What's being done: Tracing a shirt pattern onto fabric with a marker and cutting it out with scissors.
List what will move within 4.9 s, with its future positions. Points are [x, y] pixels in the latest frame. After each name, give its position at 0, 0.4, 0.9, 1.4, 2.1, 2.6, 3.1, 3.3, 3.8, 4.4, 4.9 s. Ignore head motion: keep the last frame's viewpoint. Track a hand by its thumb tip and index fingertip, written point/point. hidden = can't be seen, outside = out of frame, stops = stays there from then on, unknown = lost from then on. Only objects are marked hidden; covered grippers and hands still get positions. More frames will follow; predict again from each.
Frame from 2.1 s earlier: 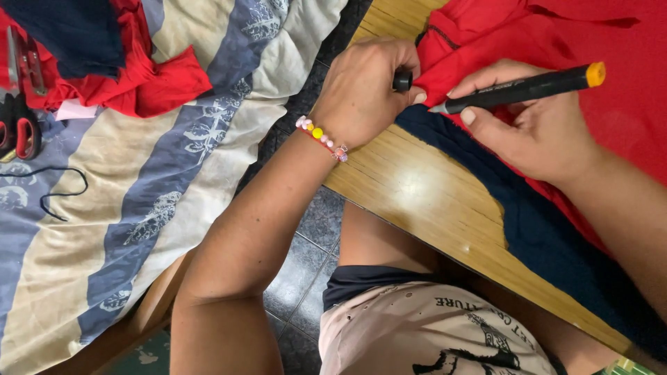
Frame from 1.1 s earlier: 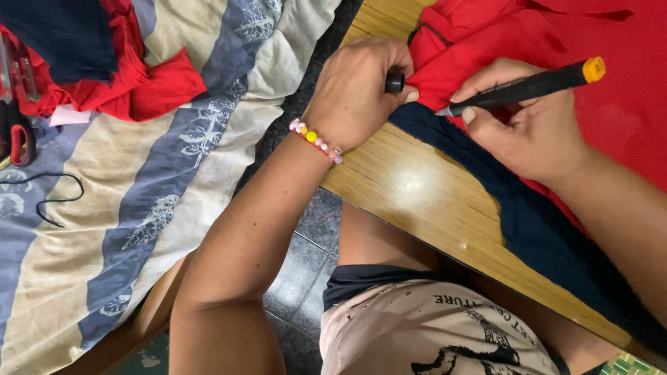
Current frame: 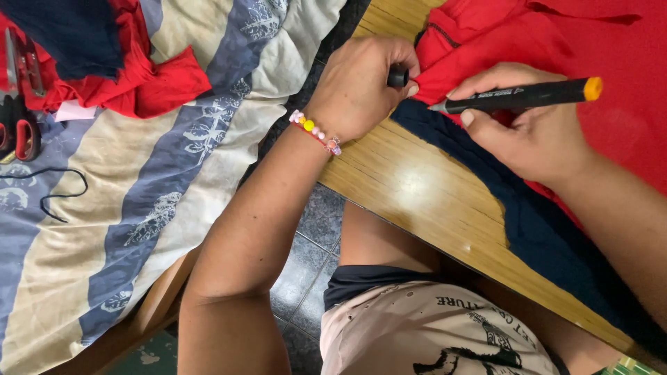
black marker with orange end: [516, 98] [520, 97] [544, 91] [557, 100] [581, 113] [593, 127] [600, 147] [618, 146] [658, 135] [621, 158] [658, 130]
left hand: [411, 88]/[412, 81] [413, 97]/[411, 80] [414, 100]/[409, 79] [414, 99]/[410, 80] [411, 98]/[412, 81] [411, 98]/[412, 80] [411, 97]/[414, 80] [410, 91]/[417, 70] [518, 275]/[557, 227] [526, 269]/[548, 235] [538, 271]/[549, 232]
right hand: [457, 112]/[454, 97] [462, 112]/[457, 100] [486, 113]/[473, 107] [499, 122]/[489, 117] [513, 136]/[514, 143] [523, 150]/[528, 161] [531, 166]/[534, 178] [549, 164]/[548, 173] [578, 152]/[566, 149] [549, 181]/[544, 180] [583, 153]/[573, 156]

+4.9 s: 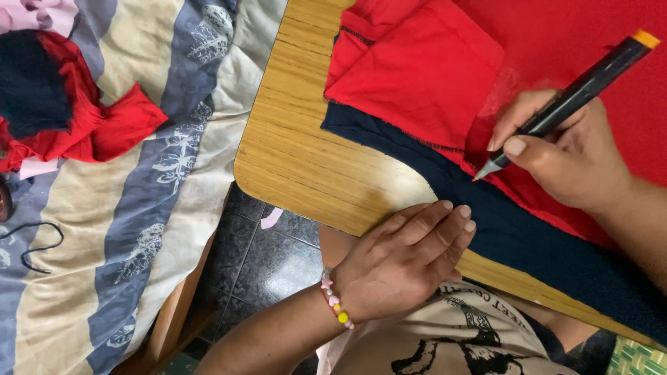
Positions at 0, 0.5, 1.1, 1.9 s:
black marker with orange end: [564, 106] [537, 121] [537, 118] [528, 205]
left hand: [468, 266]/[474, 225] [469, 269]/[474, 226] [465, 259]/[476, 226] [406, 211]/[421, 202]
right hand: [501, 139]/[493, 143] [479, 156]/[472, 158] [476, 149]/[468, 148] [503, 227]/[486, 192]

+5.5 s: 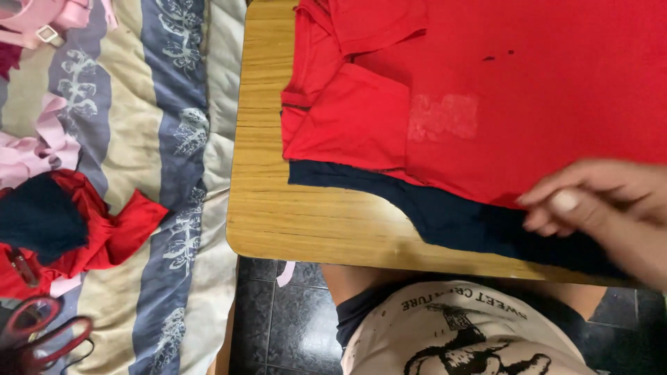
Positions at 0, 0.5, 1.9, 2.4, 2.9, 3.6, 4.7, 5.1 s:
scissors with red and black handles: hidden [666, 331] hidden hidden outside outside outside outside
red T-shirt: [511, 83] [511, 83] [499, 74] [504, 81] stops
right hand: [557, 200]/[527, 197] [588, 348]/[563, 335] unknown

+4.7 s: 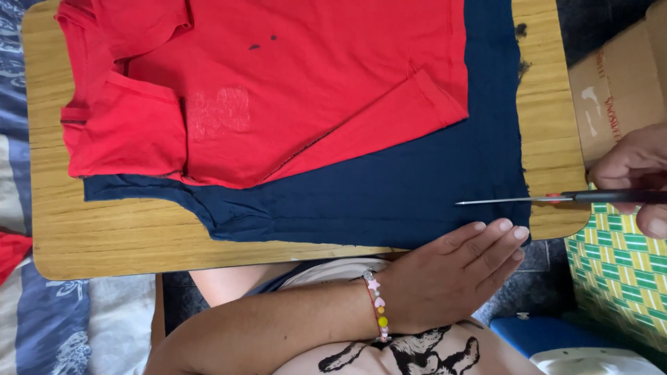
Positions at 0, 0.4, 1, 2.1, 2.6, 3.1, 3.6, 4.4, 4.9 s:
scissors with red and black handles: [563, 197] [563, 197] [555, 199] [537, 204] [532, 202] [520, 203] [517, 198] [503, 195] [496, 196]
right hand: [628, 233]/[647, 210] [623, 233]/[651, 207] [620, 242]/[641, 211] [608, 248]/[618, 212] [596, 245]/[613, 203] [575, 245]/[601, 203] [576, 241]/[595, 198] [565, 236]/[575, 202] [555, 235]/[571, 203]

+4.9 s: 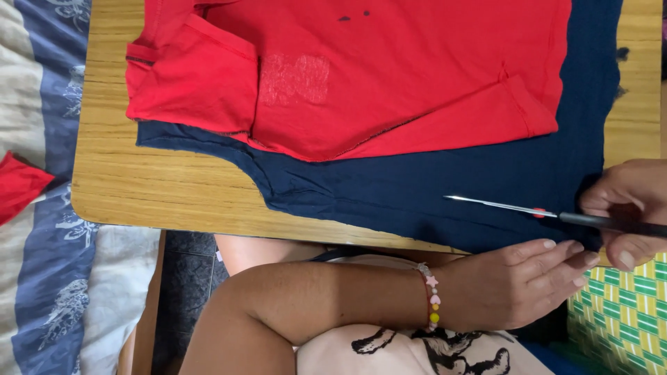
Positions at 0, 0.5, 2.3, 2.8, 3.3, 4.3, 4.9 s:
scissors with red and black handles: [548, 215] [542, 211] [514, 202] [510, 199] [506, 196] [490, 193] [479, 193]
left hand: [557, 300]/[584, 281] [554, 300]/[584, 279] [562, 300]/[588, 274] [558, 298]/[589, 277] [567, 301]/[593, 270] [557, 300]/[590, 278] [551, 299]/[590, 277]
right hand: [609, 263]/[627, 234] [600, 258]/[620, 234] [576, 250]/[586, 224] unknown

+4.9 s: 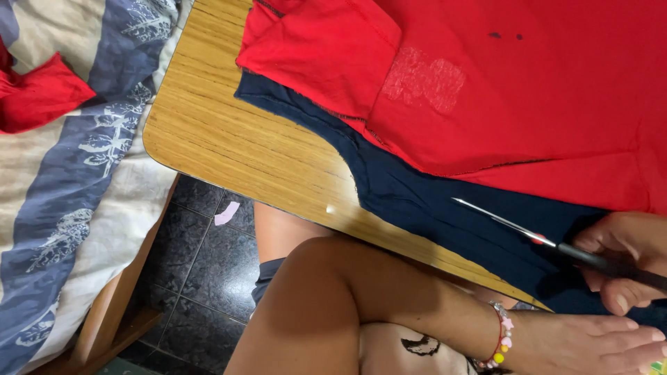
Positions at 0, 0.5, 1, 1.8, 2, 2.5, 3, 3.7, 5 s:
scissors with red and black handles: [548, 243] [550, 245] [553, 246] [542, 241] [538, 239] [533, 237] [526, 233] [519, 225] [504, 208]
left hand: [609, 369]/[657, 360] [588, 369]/outside [471, 283]/[502, 257] [466, 286]/[498, 261] [465, 283]/[498, 261] [465, 281]/[495, 261] [464, 282]/[493, 259] [467, 287]/[491, 259] [468, 295]/[488, 262]
right hand: [609, 301]/[599, 282] [602, 301]/[600, 288] [606, 305]/[598, 284] [586, 298]/[594, 281] [580, 296]/[589, 278] [571, 296]/[583, 277] [564, 291]/[575, 276] [552, 285]/[570, 267] [537, 265]/[547, 253]

